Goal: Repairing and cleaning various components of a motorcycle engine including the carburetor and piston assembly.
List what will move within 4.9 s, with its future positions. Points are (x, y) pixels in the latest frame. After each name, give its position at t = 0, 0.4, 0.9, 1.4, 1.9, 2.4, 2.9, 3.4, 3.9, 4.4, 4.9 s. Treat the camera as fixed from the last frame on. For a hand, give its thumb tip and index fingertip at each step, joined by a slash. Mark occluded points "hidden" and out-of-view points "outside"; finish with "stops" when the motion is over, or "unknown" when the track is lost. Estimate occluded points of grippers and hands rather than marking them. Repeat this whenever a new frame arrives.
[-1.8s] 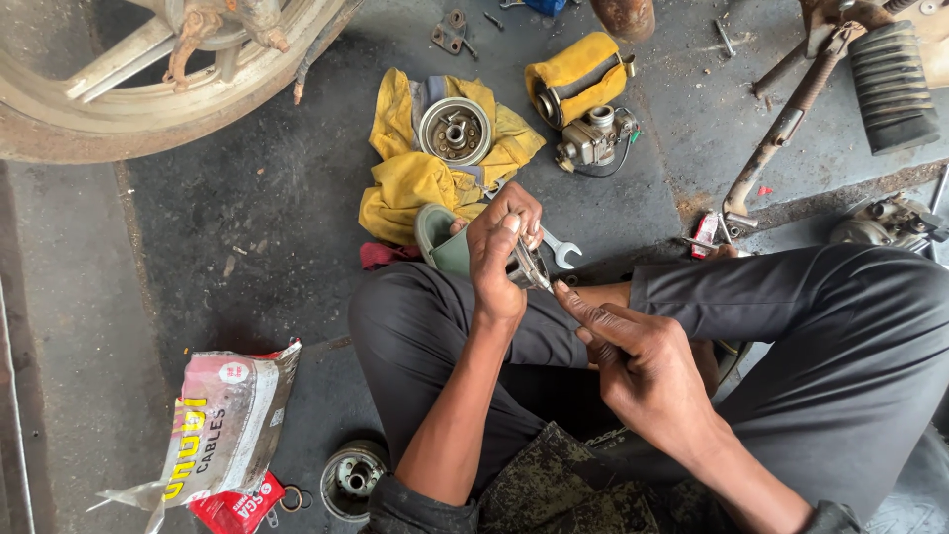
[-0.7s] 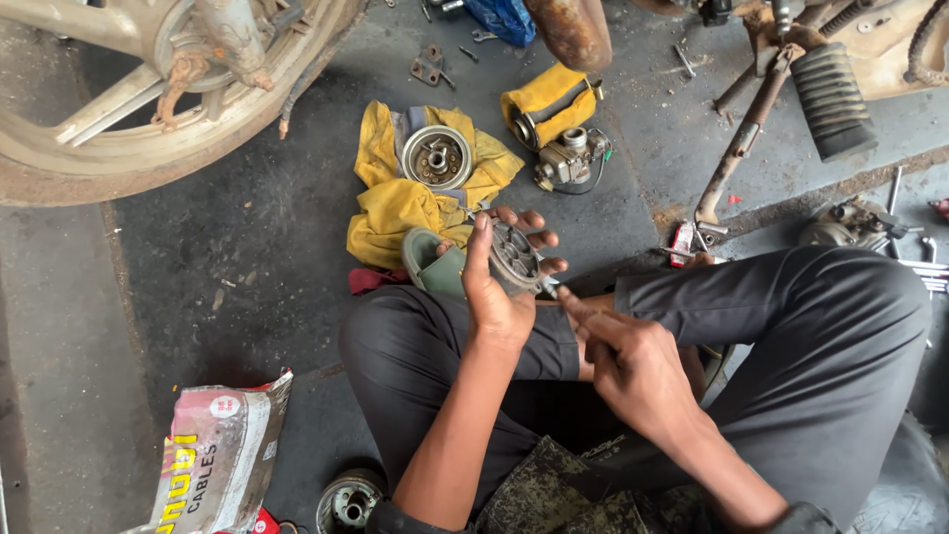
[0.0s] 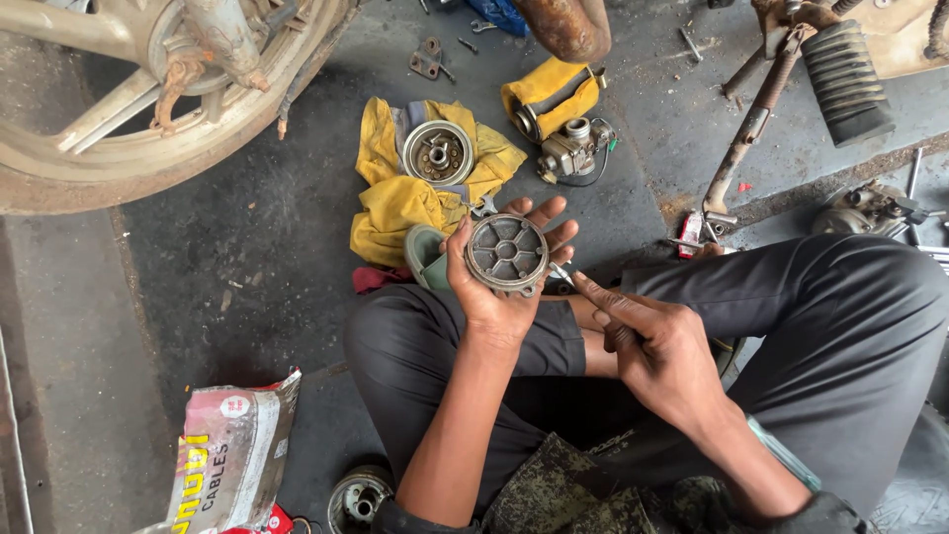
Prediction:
round ribbed metal cover: (507, 251) (511, 255) (509, 259) (512, 258) (510, 259) (510, 260) (513, 263) (509, 258) (510, 258) (508, 255) (530, 253)
long screwdriver with green handle: (694, 380) (715, 346) (715, 366) (717, 376) (710, 387) (707, 387) (714, 368) (711, 389) (698, 389) (694, 395) (661, 380)
left hand: (458, 219)/(527, 203) (466, 226)/(524, 222) (460, 234)/(514, 225) (463, 237)/(512, 226) (465, 238)/(508, 226) (466, 244)/(507, 225) (471, 246)/(506, 230) (475, 245)/(499, 223) (490, 249)/(496, 219) (486, 246)/(492, 212) (501, 244)/(512, 222)
right hand: (616, 327)/(579, 275) (603, 298)/(577, 269) (586, 295)/(572, 287) (584, 301)/(569, 290) (579, 304)/(565, 295) (580, 306)/(570, 301) (591, 294)/(581, 291) (580, 299)/(569, 293) (574, 301)/(568, 296) (572, 304)/(563, 296) (557, 330)/(549, 319)

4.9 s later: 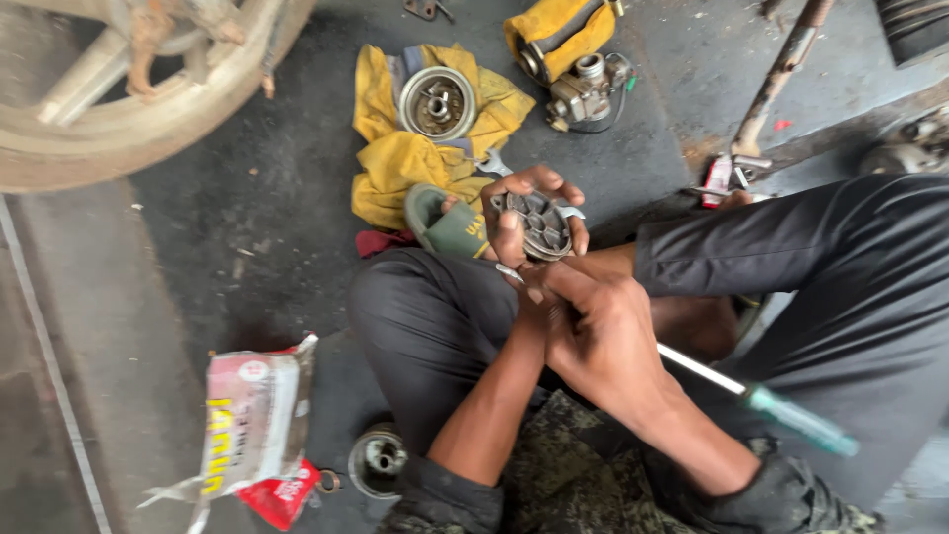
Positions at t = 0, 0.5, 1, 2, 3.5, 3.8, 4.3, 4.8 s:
round ribbed metal cover: (534, 224) (514, 219) (523, 221) (530, 225) (563, 244) (572, 245) (575, 245) (582, 256)
long screwdriver with green handle: (678, 357) (732, 346) (753, 310) (784, 328) (799, 306) (806, 287) (797, 297) (806, 278)
left hand: (501, 217)/(512, 191) (459, 201)/(505, 183) (470, 196)/(525, 189) (472, 196)/(532, 182) (513, 211)/(562, 211) (537, 215)/(589, 215) (550, 217)/(604, 186) (571, 228)/(608, 216)
right hand: (563, 307)/(554, 296) (605, 272)/(598, 263) (608, 252)/(599, 240) (610, 259)/(598, 251) (635, 243)/(618, 223) (630, 257)/(605, 230) (644, 249)/(619, 234) (650, 243)/(636, 237)

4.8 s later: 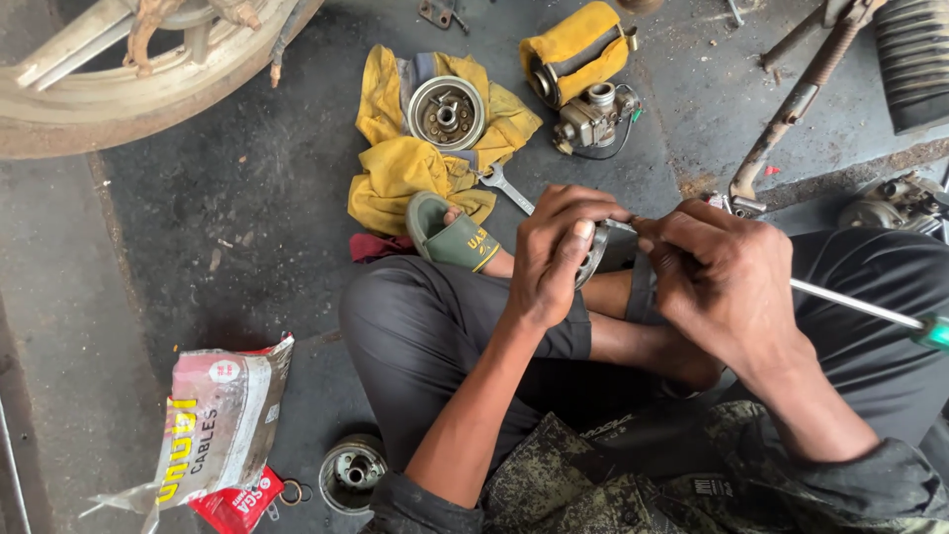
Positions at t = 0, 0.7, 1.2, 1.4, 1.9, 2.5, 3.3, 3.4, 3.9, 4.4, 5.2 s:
round ribbed metal cover: (590, 252) (577, 245) (578, 243) (566, 238) (565, 237) (556, 235) (560, 236) (555, 237) (560, 239) stops
long screwdriver with green handle: (810, 289) (790, 330) (788, 311) (780, 330) (781, 315) (772, 322) (774, 293) (775, 309) (782, 277) (781, 289) (780, 298)
left hand: (584, 221)/(618, 215) (569, 209)/(603, 213) (562, 207)/(596, 212) (554, 204)/(588, 207) (549, 205)/(581, 209) (535, 199)/(571, 202) (535, 194)/(571, 213) (532, 191)/(569, 209) (549, 197)/(578, 189) (552, 197)/(579, 208) (551, 201)/(577, 211)
right hand: (657, 246)/(643, 238) (637, 272)/(615, 250) (629, 272)/(609, 240) (620, 285)/(599, 245) (611, 290)/(595, 244) (605, 297)/(587, 251) (604, 290)/(591, 255) (598, 288)/(589, 261) (617, 253)/(592, 229) (602, 272)/(597, 246) (598, 280)/(591, 245)

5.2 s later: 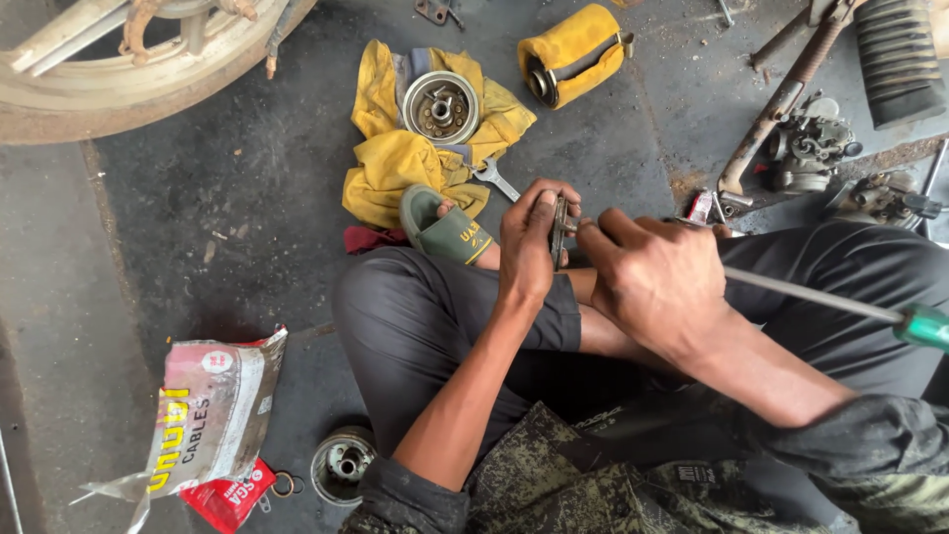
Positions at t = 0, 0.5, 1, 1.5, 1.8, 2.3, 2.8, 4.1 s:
round ribbed metal cover: (559, 231) (560, 233) (550, 229) (557, 230) (554, 231) (575, 238) (576, 224) (511, 222)
long screwdriver with green handle: (774, 285) (776, 261) (761, 274) (763, 279) (758, 287) (785, 251) (783, 253) (718, 261)
left hand: (548, 191)/(575, 202) (549, 195)/(577, 203) (538, 189)/(567, 198) (542, 191)/(571, 201) (541, 191)/(570, 202) (562, 207)/(577, 168) (584, 233)/(570, 161) (493, 198)/(520, 187)
right hand: (595, 269)/(589, 234) (603, 253)/(592, 222) (592, 268)/(587, 246) (599, 272)/(584, 238) (601, 268)/(585, 239) (612, 227)/(597, 206) (604, 204)/(596, 193) (563, 247)/(538, 212)

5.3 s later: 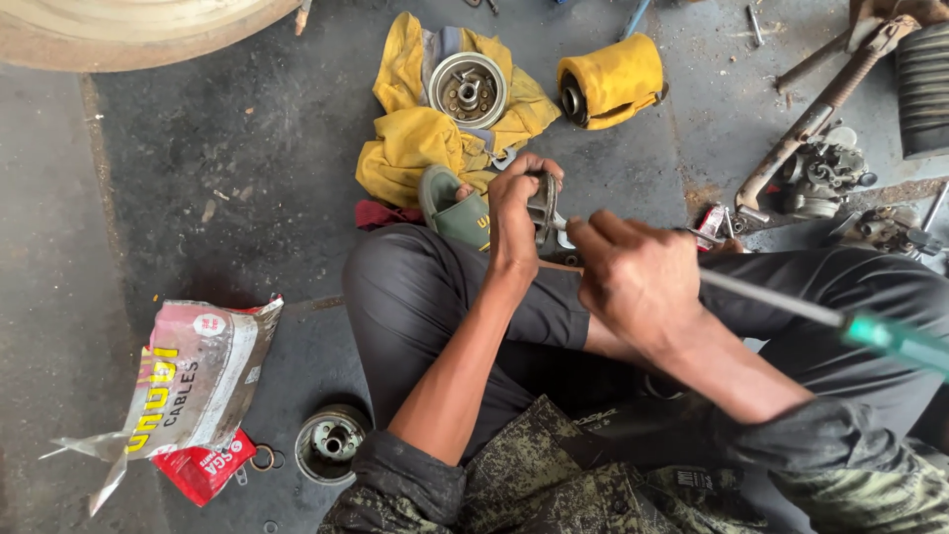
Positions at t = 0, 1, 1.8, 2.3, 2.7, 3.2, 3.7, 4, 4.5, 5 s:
long screwdriver with green handle: (756, 294) (758, 274) (783, 253) (776, 281) (774, 283) (753, 285) (766, 263) (782, 252) (791, 257) (782, 274)
left hand: (532, 183)/(557, 177) (523, 141)/(559, 167) (549, 157)/(566, 187) (551, 155)/(563, 194) (550, 155)/(562, 192) (536, 150)/(556, 185) (524, 141)/(570, 177) (542, 160)/(579, 181) (545, 158)/(565, 197) (534, 152)/(555, 190)
right hand: (594, 263)/(574, 222) (587, 216)/(576, 213) (596, 205)/(595, 202) (597, 234)/(590, 224) (594, 241)/(590, 230) (590, 248)/(580, 233) (598, 229)/(589, 213) (601, 212)/(599, 206) (608, 242)/(602, 224) (600, 247)/(592, 235)

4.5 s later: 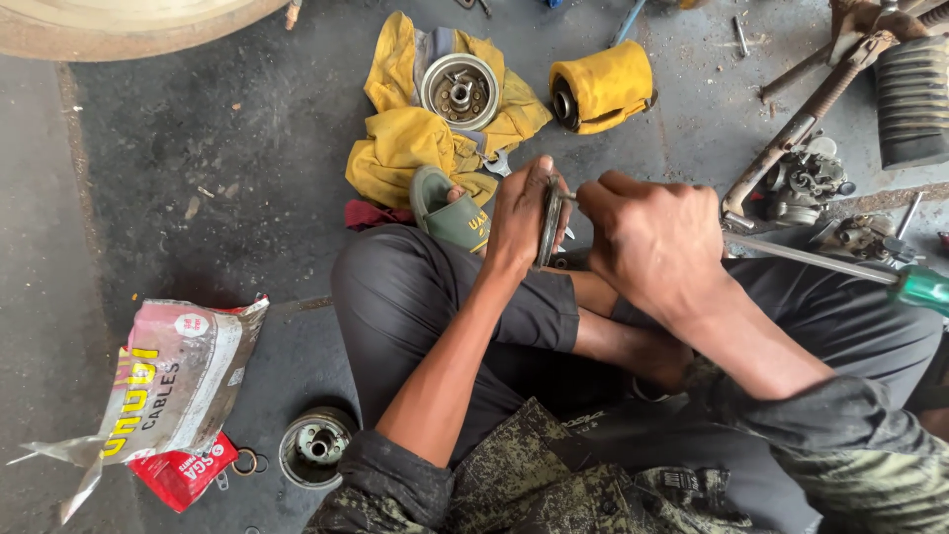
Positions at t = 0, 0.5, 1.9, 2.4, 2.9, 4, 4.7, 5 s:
long screwdriver with green handle: (786, 254) (777, 270) (766, 271) (771, 252) (751, 267) (776, 261) (794, 247) (774, 262)
left hand: (543, 155)/(562, 194) (532, 149)/(552, 187) (526, 150)/(547, 185) (542, 151)/(569, 165) (532, 166)/(555, 181) (547, 164)/(589, 162) (528, 171)/(577, 169) (525, 166)/(569, 168)
right hand: (605, 239)/(600, 220) (597, 243)/(590, 231) (591, 249)/(585, 235) (600, 227)/(587, 213) (582, 248)/(577, 228) (592, 191)/(584, 174) (598, 207)/(594, 199) (596, 223)/(586, 205)

